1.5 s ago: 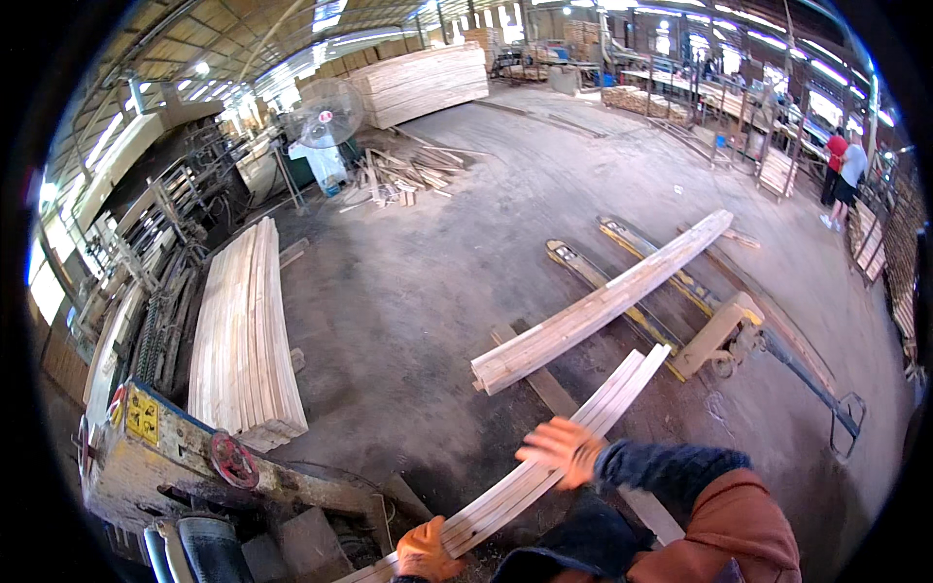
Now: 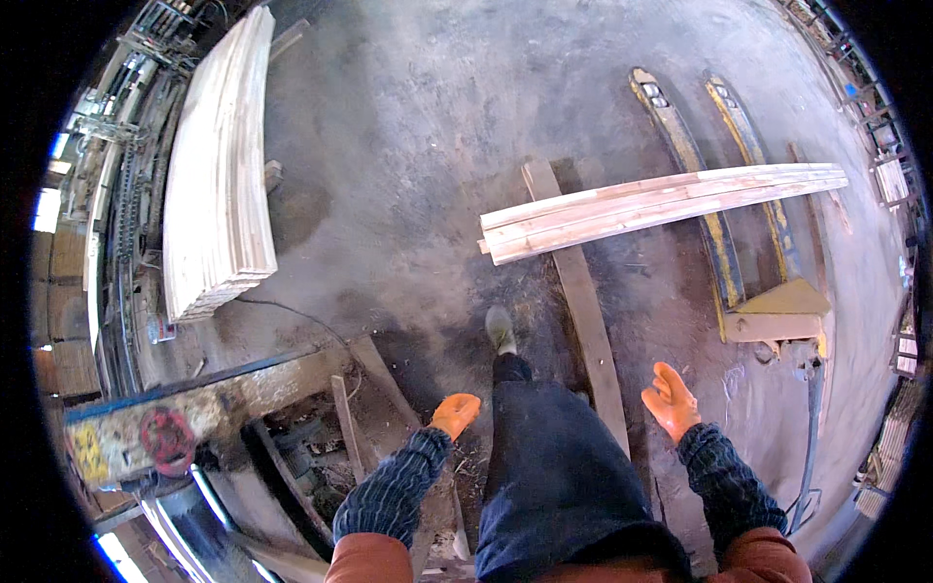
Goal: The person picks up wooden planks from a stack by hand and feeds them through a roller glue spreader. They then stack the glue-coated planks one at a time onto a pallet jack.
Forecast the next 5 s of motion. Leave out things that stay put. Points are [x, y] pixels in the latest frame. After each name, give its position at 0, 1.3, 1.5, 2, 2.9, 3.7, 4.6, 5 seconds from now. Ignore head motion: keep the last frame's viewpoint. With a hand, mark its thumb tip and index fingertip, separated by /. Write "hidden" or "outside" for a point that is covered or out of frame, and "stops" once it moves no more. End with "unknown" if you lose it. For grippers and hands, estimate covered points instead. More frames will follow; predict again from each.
bundle of long pale wooden planks: [663, 213] [613, 241] [621, 241] [614, 245] [671, 268] [505, 567] [426, 582] outside
left hand: [477, 401]/[476, 402] [498, 304]/[504, 303] [511, 307]/[510, 301] [505, 309]/[506, 312] [542, 371]/[523, 341] [449, 572]/[429, 534] [410, 567]/[376, 535] [414, 565]/[394, 540]
right hand: [647, 393]/[661, 365] [591, 266]/[599, 276] [594, 267]/[602, 277] [605, 271]/[592, 281] [624, 318]/[604, 310] [777, 383]/[753, 349] [621, 492]/[576, 476] [550, 576]/[535, 567]

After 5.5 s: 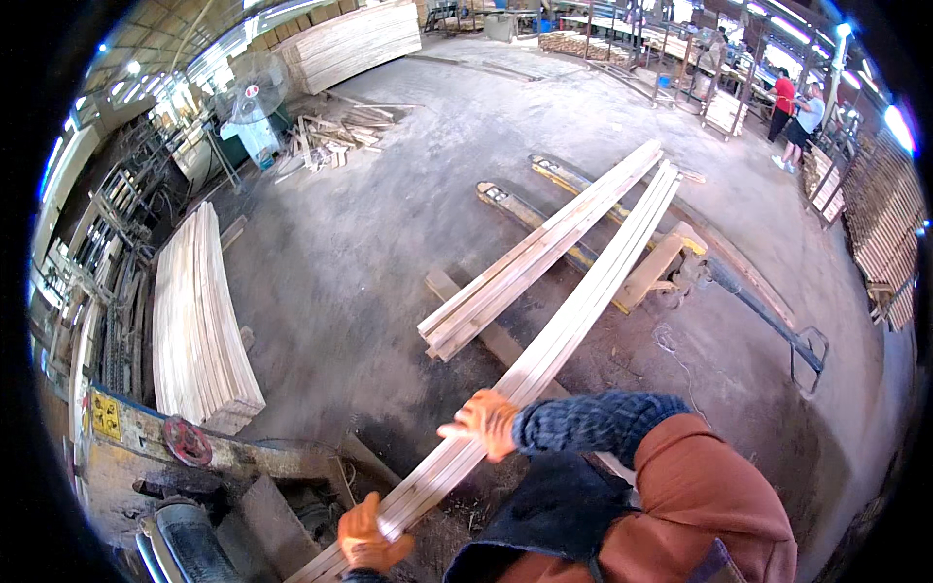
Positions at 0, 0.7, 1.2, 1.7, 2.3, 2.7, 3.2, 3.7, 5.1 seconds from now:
bundle of long pale wooden planks: [474, 437] [487, 439] [465, 462] [451, 482] [352, 574] outside outside hidden hidden
bundle of long pale wooden planks: hidden hidden hidden hidden [545, 256] [545, 256] [545, 256] [523, 290] [536, 311]
left hand: [411, 537]/[376, 497] [411, 540]/[387, 509] [445, 503]/[421, 481] [434, 529]/[413, 497] [445, 530]/[409, 494] [448, 457]/[435, 447] [454, 418]/[445, 419] [446, 343]/[434, 345] [459, 334]/[453, 341]
right hand: [493, 452]/[442, 428] [547, 408]/[506, 379] [505, 463]/[453, 433] [543, 421]/[502, 387] [538, 377]/[537, 343] [575, 359]/[582, 343] [520, 323]/[526, 321] [488, 311]/[495, 318] [500, 324]/[490, 331]

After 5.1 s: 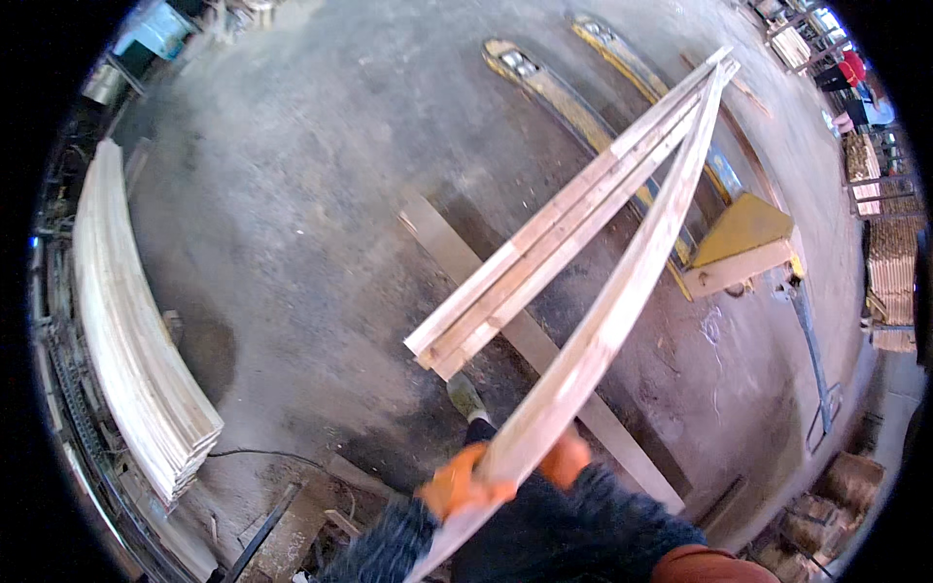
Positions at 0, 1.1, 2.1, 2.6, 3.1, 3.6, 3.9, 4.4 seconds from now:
bundle of long pale wooden planks: [598, 335] [485, 511] [498, 543] [466, 568] [473, 573] [479, 572] outside outside
left hand: [513, 493]/[485, 449] outside outside outside outside outside outside outside
right hand: [562, 417]/[539, 409] [768, 507]/[723, 484] outside outside outside outside [616, 580]/outside outside

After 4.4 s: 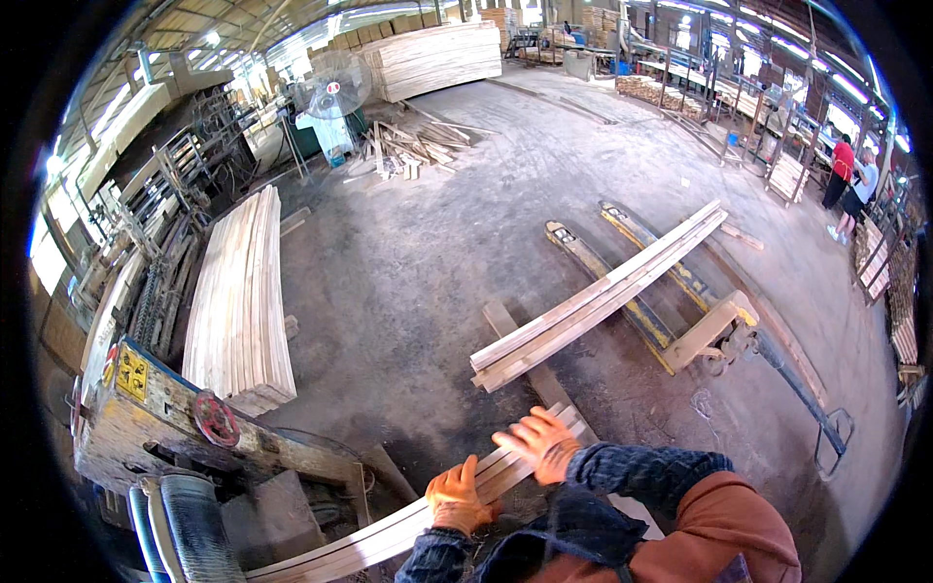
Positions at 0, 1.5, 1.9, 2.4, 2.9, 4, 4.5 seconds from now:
bundle of long pale wooden planks: [620, 299] [620, 299] [535, 302] [547, 306] [556, 286] [486, 453] [424, 509]
left hand: [495, 507]/[469, 460] [484, 405]/[475, 407] [495, 359]/[488, 353] [508, 361]/[498, 361] [547, 330]/[540, 338] [453, 542]/[427, 503] [354, 577]/[332, 548]
right hand: [535, 464]/[500, 433] [538, 366]/[549, 366] [524, 344]/[531, 351] [517, 354]/[524, 355] [482, 373]/[486, 379] [640, 324]/[610, 317] [647, 324]/[616, 318]

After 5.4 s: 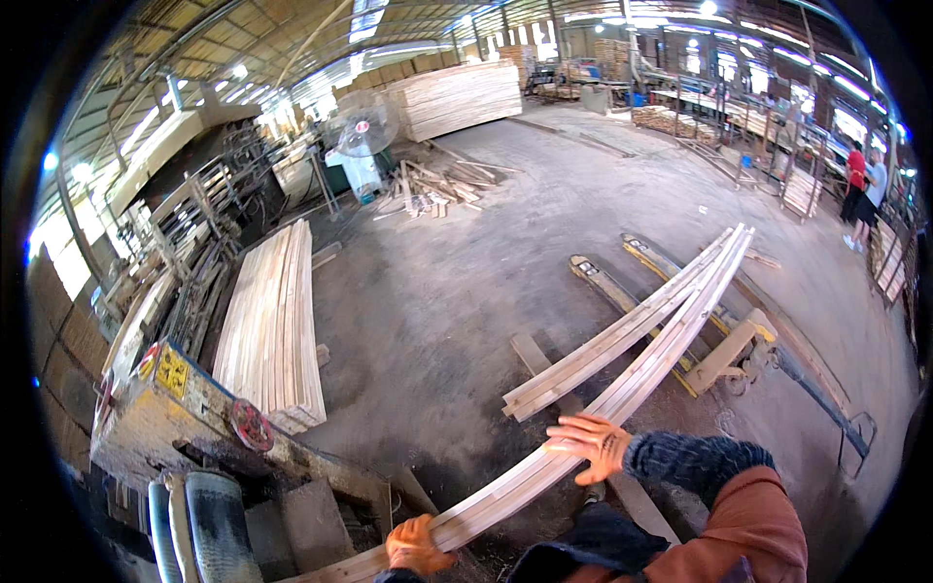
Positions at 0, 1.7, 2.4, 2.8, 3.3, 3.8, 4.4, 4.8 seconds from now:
bundle of long pale wooden planks: [525, 481] [531, 481] [483, 501] [443, 519] [329, 578] [329, 578] hidden hidden
bundle of long pale wooden planks: hidden [631, 330] [631, 330] [631, 330] [631, 330] [631, 330] [631, 330] [601, 378]
left hand: [453, 556]/[427, 517] [467, 540]/[442, 506] [503, 519]/[478, 479] [454, 546]/[424, 505] [479, 500]/[467, 490] [510, 497]/[496, 505] [514, 436]/[504, 433] [527, 411]/[508, 411]
right hand: [578, 477]/[549, 441] [604, 450]/[574, 409] [554, 460]/[546, 422] [484, 479]/[488, 469] [542, 462]/[541, 453] [609, 422]/[613, 427] [574, 406]/[571, 412] [566, 400]/[566, 407]

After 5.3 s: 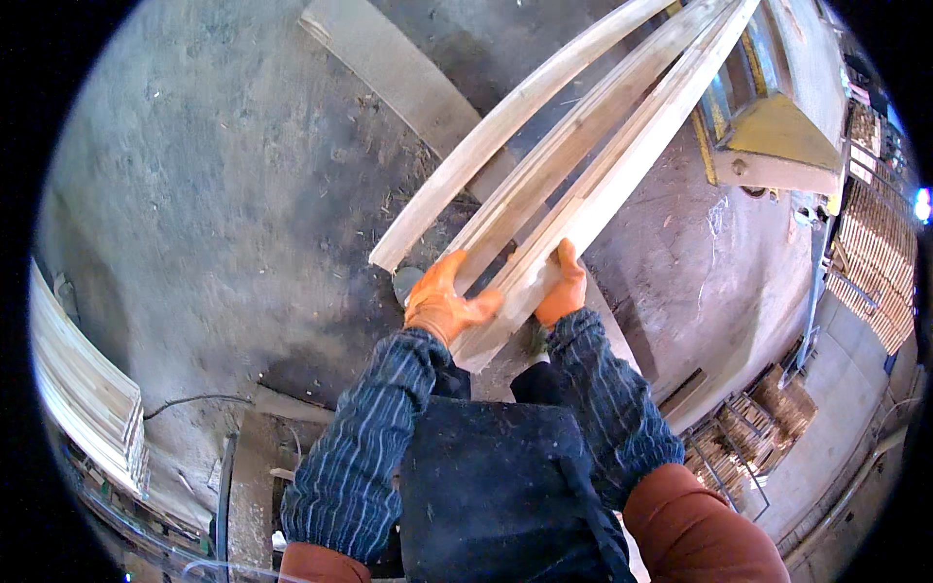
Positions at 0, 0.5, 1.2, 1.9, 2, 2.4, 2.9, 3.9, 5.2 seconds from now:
bundle of long pale wooden planks: [620, 172] [644, 202] [691, 180] [796, 331] [751, 409] [584, 535] [477, 512] [537, 580] outside
long pale wooden plank: [569, 146] [568, 143] [651, 41] stops
left hand: [491, 296]/[458, 257] [483, 289]/[459, 235] [588, 404]/[578, 356] [665, 512]/[615, 438] [618, 582]/[567, 538] outside outside outside outside
right hand: [566, 241]/[535, 239] [613, 275]/[567, 266] [665, 309]/[607, 281] [688, 444]/[640, 450] [755, 380]/[712, 376] [776, 355]/[740, 333] [816, 483]/[799, 457] outside [736, 517]/[732, 479]

